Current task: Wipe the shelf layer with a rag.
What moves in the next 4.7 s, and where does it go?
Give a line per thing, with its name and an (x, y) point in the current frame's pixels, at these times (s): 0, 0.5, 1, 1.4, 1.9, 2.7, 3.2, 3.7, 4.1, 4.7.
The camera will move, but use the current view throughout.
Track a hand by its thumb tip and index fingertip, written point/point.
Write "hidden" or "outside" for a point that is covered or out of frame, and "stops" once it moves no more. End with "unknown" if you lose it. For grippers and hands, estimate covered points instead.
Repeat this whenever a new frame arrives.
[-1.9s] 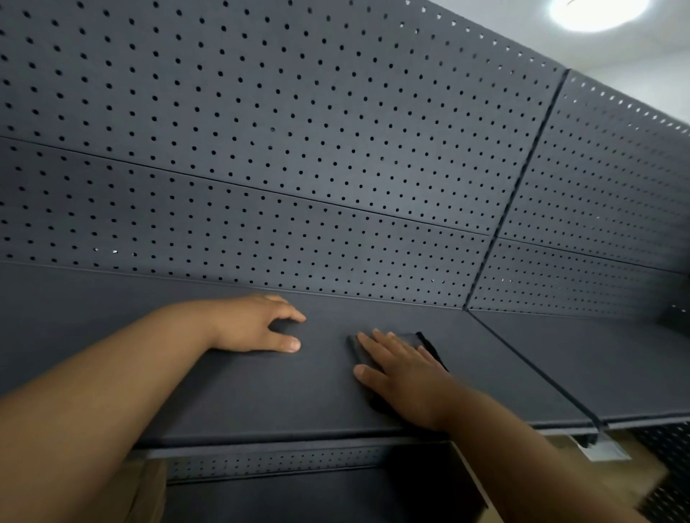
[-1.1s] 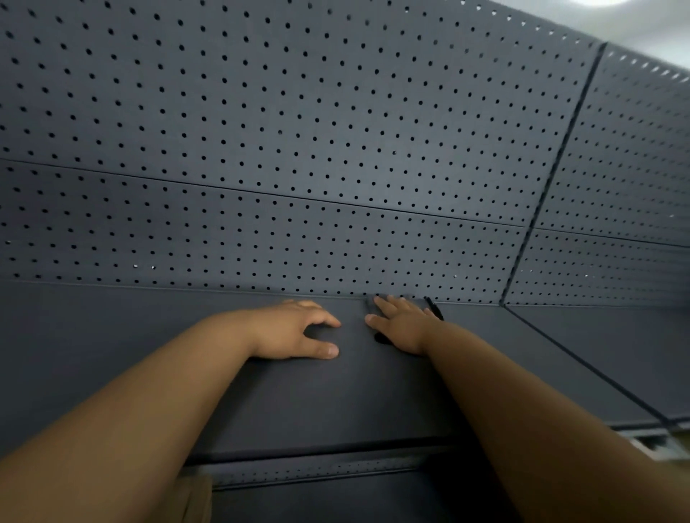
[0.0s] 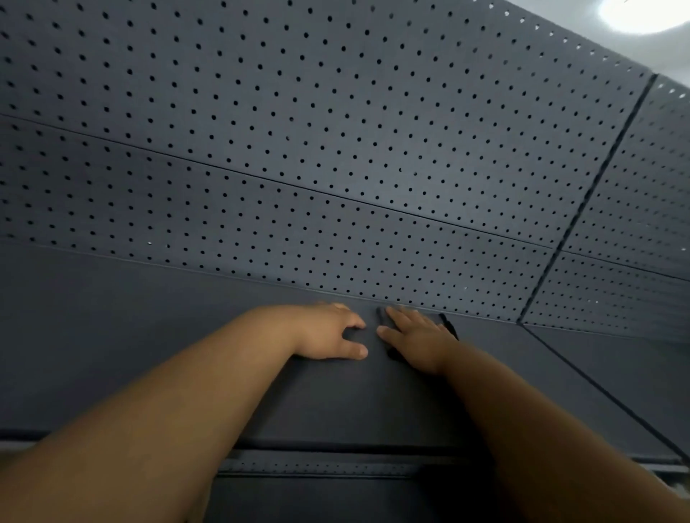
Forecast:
dark gray folded rag: (415, 333) (411, 322) (432, 382) (429, 373) (404, 322) (417, 387) (396, 342) (386, 316) (385, 344) (384, 356)
left hand: (367, 351)/(366, 320) (368, 351)/(366, 320) (366, 351)/(362, 318) (323, 352)/(330, 321) (325, 351)/(332, 319) (323, 350)/(331, 320) (323, 349)/(330, 319) (316, 348)/(327, 317) (298, 338)/(307, 309) (297, 338)/(306, 309)
right hand: (378, 326)/(387, 305) (374, 316)/(385, 297) (388, 379)/(395, 340) (385, 365)/(395, 333) (367, 311)/(384, 297) (376, 386)/(383, 345) (357, 335)/(369, 310) (348, 309)/(364, 292) (347, 339)/(355, 311) (341, 349)/(351, 318)

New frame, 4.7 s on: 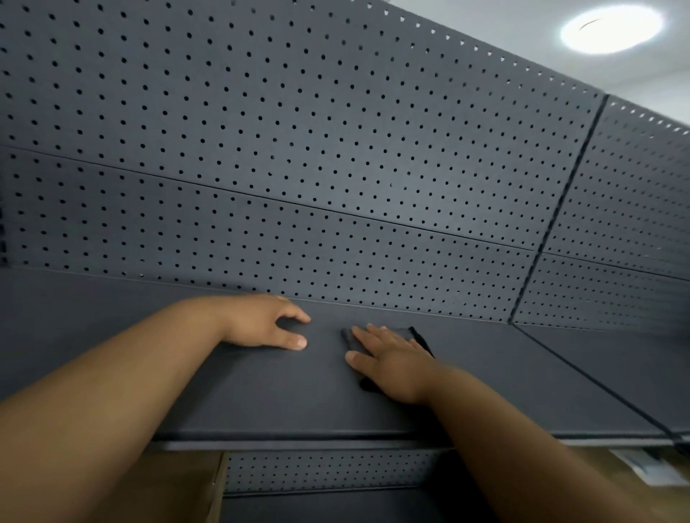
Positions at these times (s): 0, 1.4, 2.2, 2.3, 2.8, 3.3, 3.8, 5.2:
dark gray folded rag: (387, 357) (387, 379) (355, 320) (354, 323) (363, 383) (347, 351) (339, 316) (322, 337)
left hand: (305, 344)/(311, 318) (297, 346)/(305, 320) (275, 342)/(290, 316) (275, 343)/(290, 317) (274, 345)/(288, 319) (274, 345)/(288, 319) (272, 341)/(286, 317) (224, 341)/(249, 314)
right hand: (347, 352)/(353, 324) (341, 377)/(346, 340) (317, 311)/(335, 295) (316, 315)/(332, 297) (316, 382)/(324, 341) (304, 343)/(317, 317) (299, 308)/(318, 293) (282, 330)/(298, 307)

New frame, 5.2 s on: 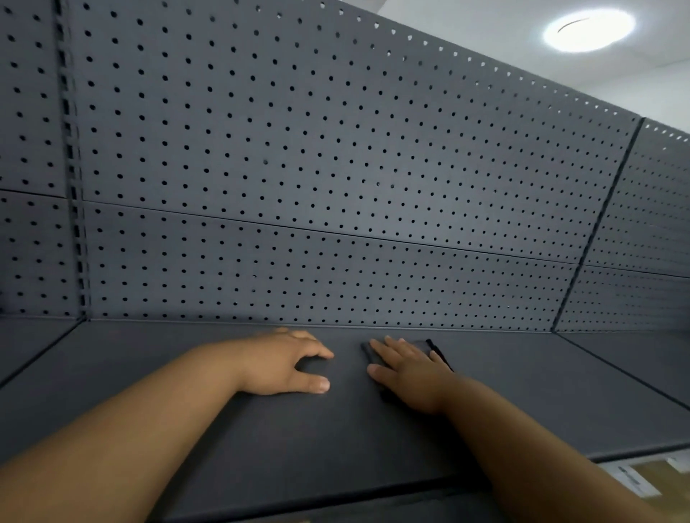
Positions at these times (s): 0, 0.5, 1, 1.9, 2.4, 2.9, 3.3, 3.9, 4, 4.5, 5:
dark gray folded rag: (405, 368) (392, 344) (401, 390) (376, 345) (377, 357) (384, 415) (364, 360) (360, 362) (360, 379) (364, 415) (336, 348)
left hand: (329, 384)/(336, 351) (331, 384)/(335, 351) (332, 383)/(335, 351) (334, 380)/(334, 350) (332, 382)/(332, 347) (320, 378)/(318, 344) (319, 379)/(309, 352) (302, 364)/(315, 348) (301, 365)/(313, 346) (268, 378)/(283, 350) (225, 378)/(248, 350)
right hand: (369, 364)/(371, 337) (357, 338)/(367, 320) (366, 390)/(366, 355) (340, 341)/(352, 321) (340, 356)/(348, 331) (347, 421)/(346, 374) (326, 355)/(335, 329) (321, 360)/(329, 333) (319, 378)/(326, 345) (319, 419)/(324, 371) (296, 343)/(312, 320)

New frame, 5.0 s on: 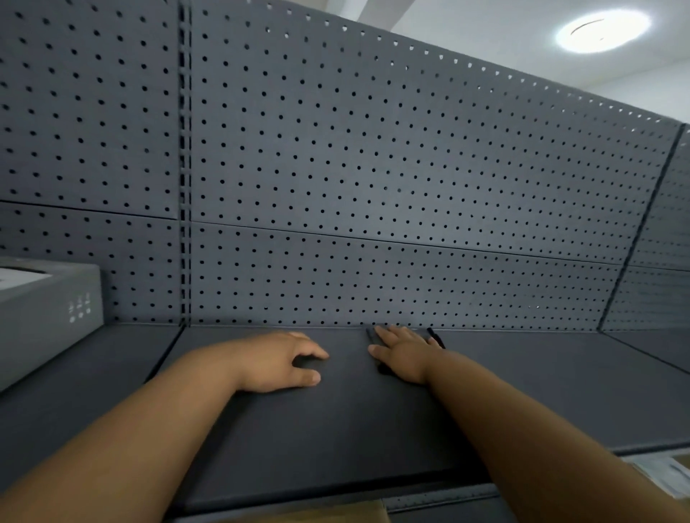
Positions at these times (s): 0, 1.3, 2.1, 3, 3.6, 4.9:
dark gray folded rag: (404, 348) (407, 378) (391, 361) (383, 375) (370, 343) (359, 350)
left hand: (322, 375)/(333, 350) (320, 376)/(330, 352) (322, 377)/(331, 353) (316, 375)/(320, 350) (317, 376)/(322, 350) (266, 375)/(280, 348)
right hand: (369, 344)/(377, 324) (369, 375)/(371, 344) (353, 359)/(359, 334) (343, 374)/(348, 343) (333, 342)/(345, 321) (319, 345)/(332, 324)

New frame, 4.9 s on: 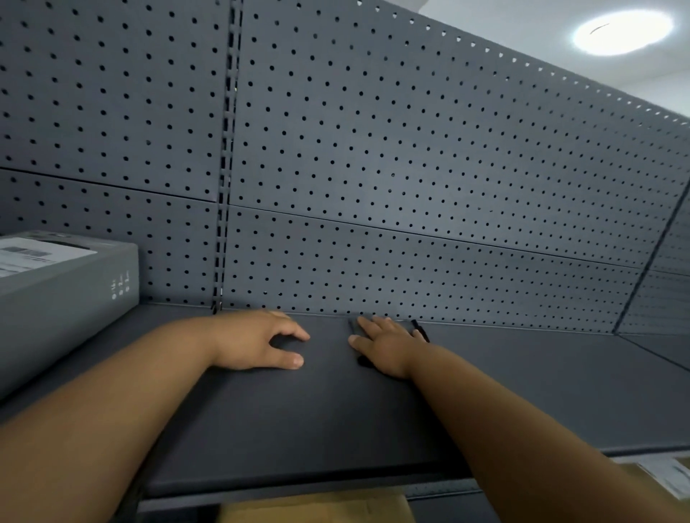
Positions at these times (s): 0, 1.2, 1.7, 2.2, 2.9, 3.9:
dark gray folded rag: (387, 341) (402, 399) (363, 334) (361, 332) (384, 409) (351, 340)
right hand: (350, 334)/(359, 314) (358, 397)/(359, 355) (324, 330)/(337, 309) (322, 328)/(336, 308) (340, 414)/(342, 365) (308, 336)/(324, 314)

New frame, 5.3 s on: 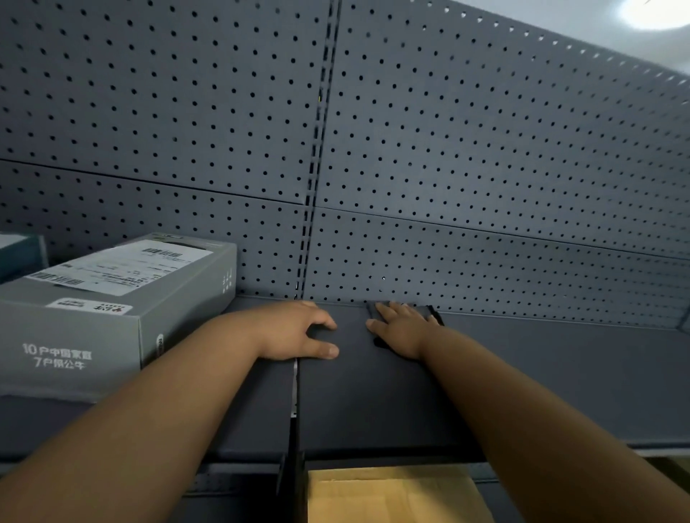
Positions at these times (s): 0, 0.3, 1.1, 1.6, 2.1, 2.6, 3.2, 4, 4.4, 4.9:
dark gray folded rag: (403, 325) (413, 349) (403, 341) (393, 330) (415, 392) (388, 347) (379, 331) (373, 359) (360, 320) (365, 361)
left hand: (339, 352)/(339, 325) (340, 353)/(339, 326) (339, 350)/(339, 320) (339, 352)/(340, 322) (336, 352)/(332, 321) (322, 335)/(315, 311) (325, 338)/(316, 314) (322, 335)/(311, 319) (282, 322)/(287, 315) (276, 324)/(286, 323)
right hand: (367, 319)/(378, 301) (374, 345)/(380, 319) (364, 335)/(371, 311) (357, 324)/(365, 303) (373, 397)/(372, 352) (349, 342)/(355, 316) (340, 327)/(350, 304) (333, 355)/(338, 324) (322, 314)/(334, 296) (322, 358)/(330, 325)

